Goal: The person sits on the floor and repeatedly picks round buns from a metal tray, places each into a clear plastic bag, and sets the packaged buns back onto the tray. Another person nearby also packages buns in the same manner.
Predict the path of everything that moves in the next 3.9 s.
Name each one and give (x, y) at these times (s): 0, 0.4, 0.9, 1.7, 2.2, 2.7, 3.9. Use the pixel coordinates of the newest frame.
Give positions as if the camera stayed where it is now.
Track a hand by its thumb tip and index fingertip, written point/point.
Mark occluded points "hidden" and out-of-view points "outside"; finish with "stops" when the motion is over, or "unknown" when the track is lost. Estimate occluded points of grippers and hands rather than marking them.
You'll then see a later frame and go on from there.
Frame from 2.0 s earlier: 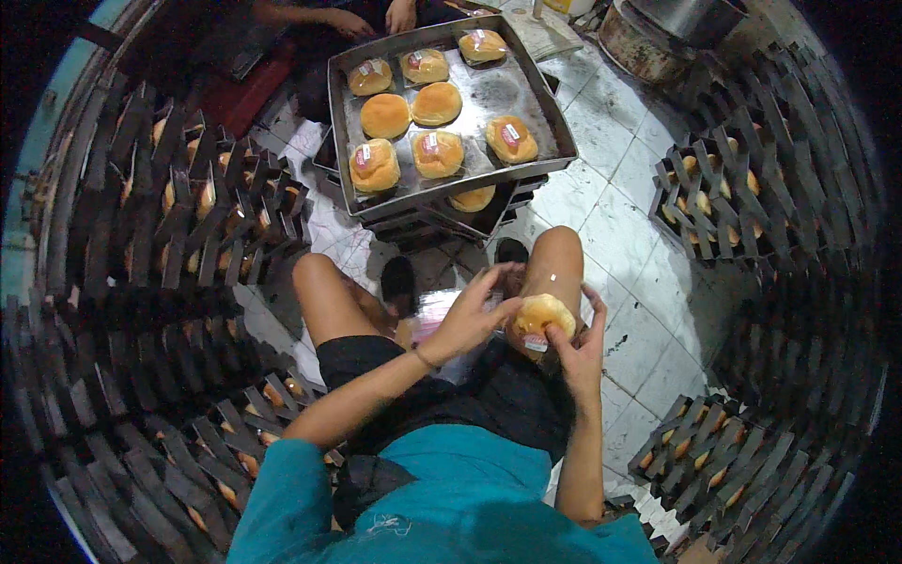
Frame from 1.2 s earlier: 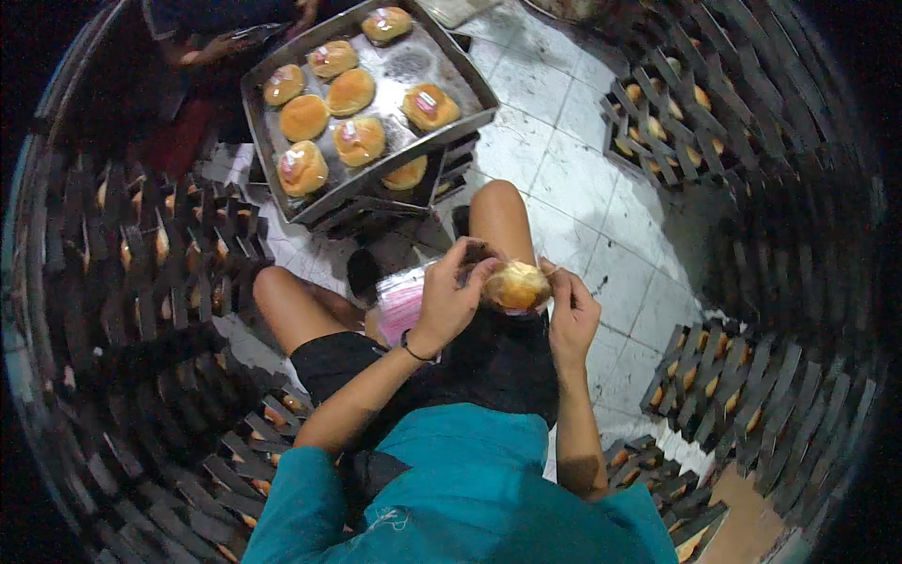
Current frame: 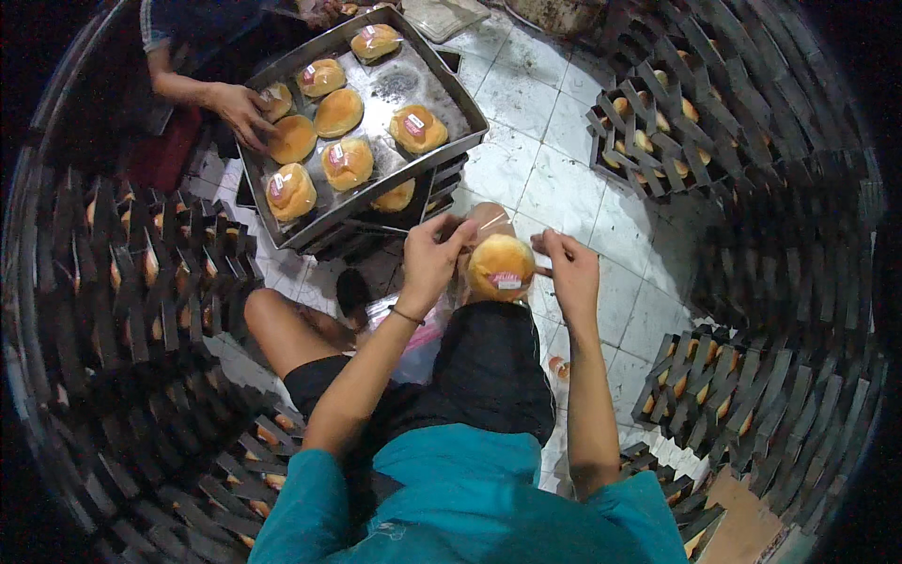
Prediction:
round bun in clear bag: (500, 266) (489, 315) (488, 320) (383, 84) (363, 78) stops
left hand: (475, 220)/(472, 226) (447, 329)/(446, 344) (511, 358)/(506, 315) (396, 92)/(371, 75) (396, 337)/(392, 307) (397, 335)/(390, 304) (253, 286)/(263, 260)
right hand: (543, 229)/(530, 238) (530, 324)/(526, 334) (532, 317)/(526, 331) (404, 79)/(430, 72) (416, 354)/(405, 337) (424, 354)/(410, 340) (419, 180)/(423, 173)

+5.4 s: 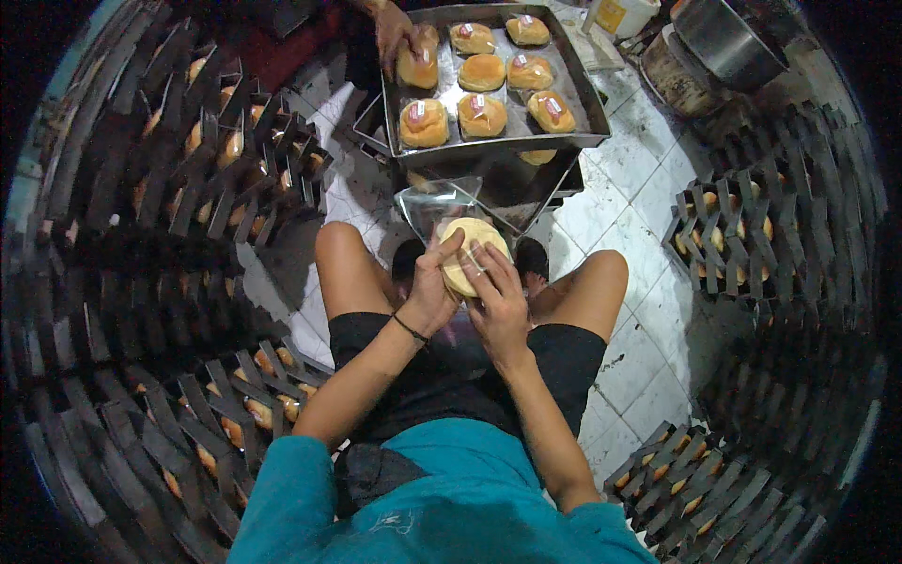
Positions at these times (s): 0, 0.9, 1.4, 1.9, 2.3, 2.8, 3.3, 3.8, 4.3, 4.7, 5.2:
round golden bun: (472, 254) (467, 235) (551, 308) (580, 317) (585, 327) (593, 280) (561, 335) (557, 339) (502, 160) (468, 76) (466, 73)
clear plastic bag: (448, 223) (464, 235) (551, 295) (583, 313) (586, 322) (591, 277) (561, 335) (560, 340) (501, 159) (468, 75) (466, 73)
left hand: (448, 228)/(467, 217) (412, 219)/(479, 220) (514, 303)/(499, 262) (569, 316)/(571, 297) (575, 301)/(574, 295) (579, 229)/(573, 230) (524, 332)/(517, 343) (562, 372)/(588, 334) (501, 149)/(487, 132) (474, 88)/(469, 68) (451, 332)/(469, 299)
right hand: (471, 305)/(464, 262) (437, 320)/(445, 307) (553, 327)/(586, 290) (608, 322)/(616, 313) (618, 327)/(613, 319) (643, 280)/(629, 275) (585, 358)/(578, 364) (590, 350)/(588, 363) (516, 166)/(534, 146) (483, 72)/(497, 69) (474, 345)/(471, 328)

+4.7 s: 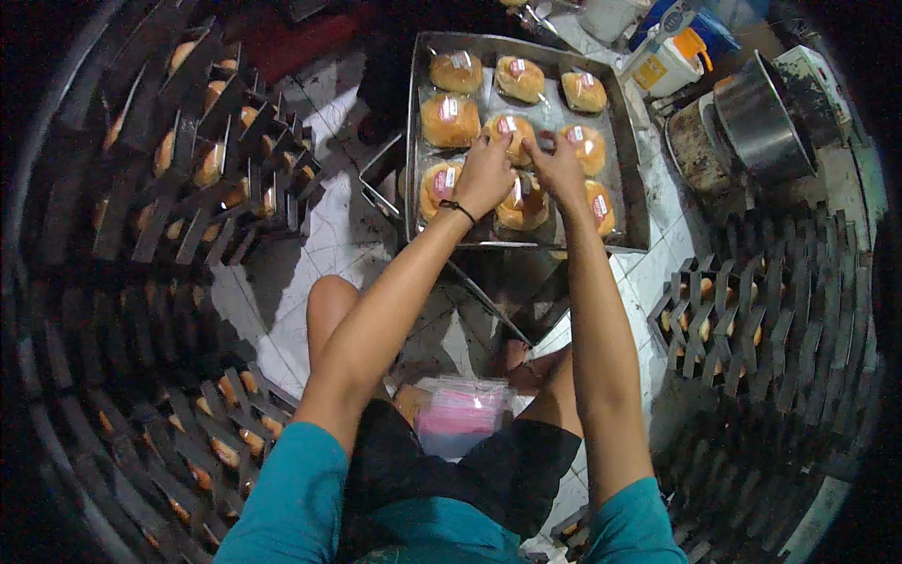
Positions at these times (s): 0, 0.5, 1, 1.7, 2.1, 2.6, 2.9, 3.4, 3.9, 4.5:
round golden bun: (564, 248) (564, 248) (564, 248) (564, 248) (564, 248) (556, 236) (546, 270) (474, 408) (457, 360) (469, 357)
clear plastic bag: hidden hidden hidden (474, 369) (403, 365) (399, 365) (429, 339) (461, 364) (453, 355) (465, 362)
left hand: (517, 162)/(516, 131) (435, 416)/(459, 387) (439, 409)/(457, 381) (456, 364)/(484, 332) (382, 361)/(400, 352) (380, 356)/(400, 351) (401, 317)/(423, 307) (437, 337)/(469, 330) (433, 353)/(459, 334) (420, 321)/(491, 329)
right hand: (526, 136)/(541, 132) (458, 434)/(457, 418) (455, 440)/(454, 430) (525, 396)/(494, 360) (551, 266)/(576, 250) (547, 212)/(576, 196) (546, 270)/(560, 248) (467, 435)/(465, 417) (437, 432)/(444, 395) (418, 484)/(419, 474)

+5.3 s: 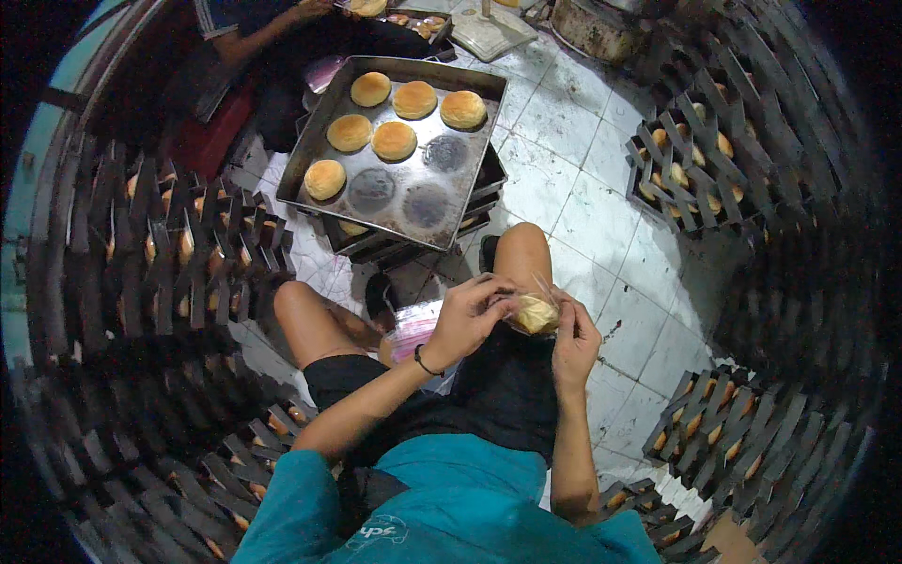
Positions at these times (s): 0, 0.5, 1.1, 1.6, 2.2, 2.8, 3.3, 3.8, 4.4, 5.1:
round golden bun: (533, 313) (527, 297) (523, 287) (518, 331) (512, 330) (440, 212) (415, 206) stops
clear plastic bag: (530, 306) (523, 297) (520, 288) (518, 333) (518, 330) (442, 212) (415, 206) stops
clear plastic bag: hidden hidden hidden hidden hidden hidden hidden hidden (424, 237) (334, 278)
left hand: (512, 301)/(515, 289) (490, 278)/(490, 269) (497, 240)/(495, 244) (483, 336)/(477, 351) (516, 352)/(514, 305) (427, 217)/(414, 200) (410, 266)/(403, 234) (416, 348)/(417, 324) (430, 305)/(423, 255) (318, 291)/(338, 276)
right hand: (563, 306)/(557, 293) (564, 308)/(559, 293) (574, 259)/(563, 264) (554, 346)/(549, 356) (554, 326)/(560, 330) (444, 205)/(479, 177) (460, 247)/(474, 226) (442, 371)/(432, 356) (479, 254)/(457, 228) (466, 103)/(482, 86)

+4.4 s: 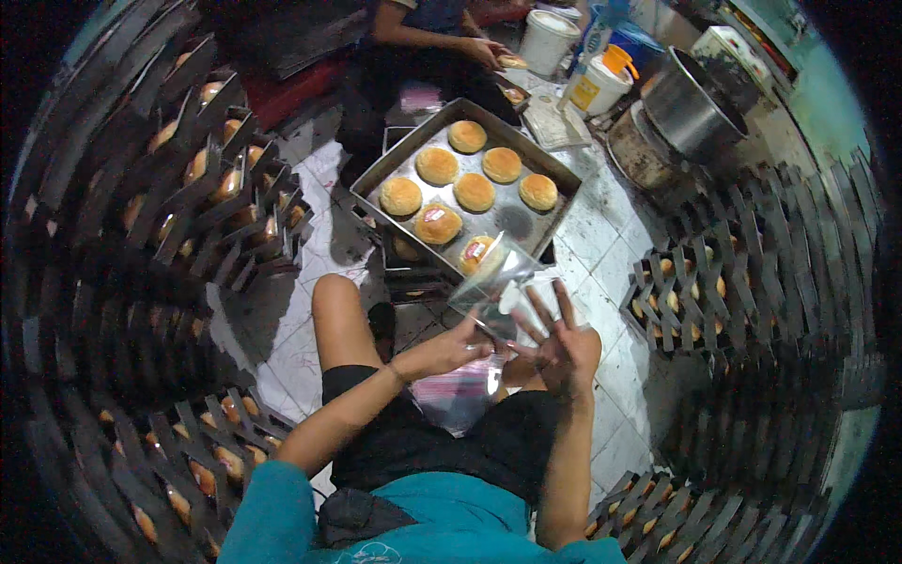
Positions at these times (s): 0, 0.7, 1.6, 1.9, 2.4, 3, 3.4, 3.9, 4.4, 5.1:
round golden bun: (538, 192) (539, 195) (468, 366) (462, 317) (451, 315) (462, 305) (461, 330) (559, 378) (579, 380) (554, 380)
clear plastic bag: (500, 289) (399, 285) (426, 303) (446, 288) (451, 315) (460, 309) (464, 346) (558, 374) (583, 379) (555, 379)
left hand: (485, 348)/(491, 304) (381, 298)/(401, 291) (401, 273)/(426, 275) (441, 290)/(445, 271) (431, 313)/(454, 308) (415, 287)/(456, 286) (425, 292)/(474, 309) (536, 363)/(538, 342) (552, 361)/(557, 357) (533, 354)/(521, 357)
right hand: (564, 318)/(542, 292) (540, 187)/(555, 177) (468, 398)/(465, 364) (454, 359)/(455, 316) (439, 363)/(445, 322) (433, 385)/(438, 376) (553, 457)/(559, 432) (574, 386)/(582, 365) (606, 393)/(605, 378) (588, 380)/(580, 385)

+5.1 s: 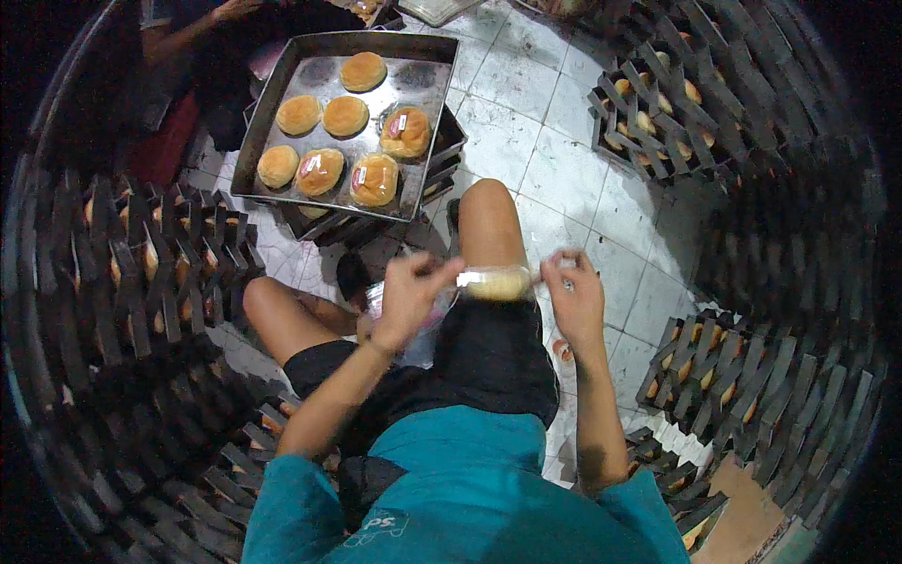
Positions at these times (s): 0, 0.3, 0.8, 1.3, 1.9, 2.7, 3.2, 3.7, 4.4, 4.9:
round golden bun: (496, 282) (492, 316) (458, 286) (417, 83) (409, 77) stops
clear plastic bag: (495, 281) (492, 316) (458, 286) (417, 83) (409, 77) stops
clear plastic bag: hidden hidden hidden hidden hidden hidden hidden (441, 206) (302, 287) (271, 296)
left hand: (459, 261)/(453, 267) (460, 312)/(462, 327) (476, 304)/(460, 264) (413, 113)/(395, 91) (400, 198)/(406, 176) (415, 282)/(429, 269) (411, 279)/(426, 269) (406, 225)/(415, 210) (274, 277)/(299, 250) (250, 310)/(264, 290)
right hand: (542, 264)/(539, 271) (527, 315)/(522, 331) (521, 292)/(532, 277) (421, 87)/(450, 77) (383, 309)/(384, 300) (392, 286)/(397, 287) (392, 279)/(397, 275) (461, 259)/(470, 244) (337, 298)/(318, 291) (272, 178)/(277, 145)

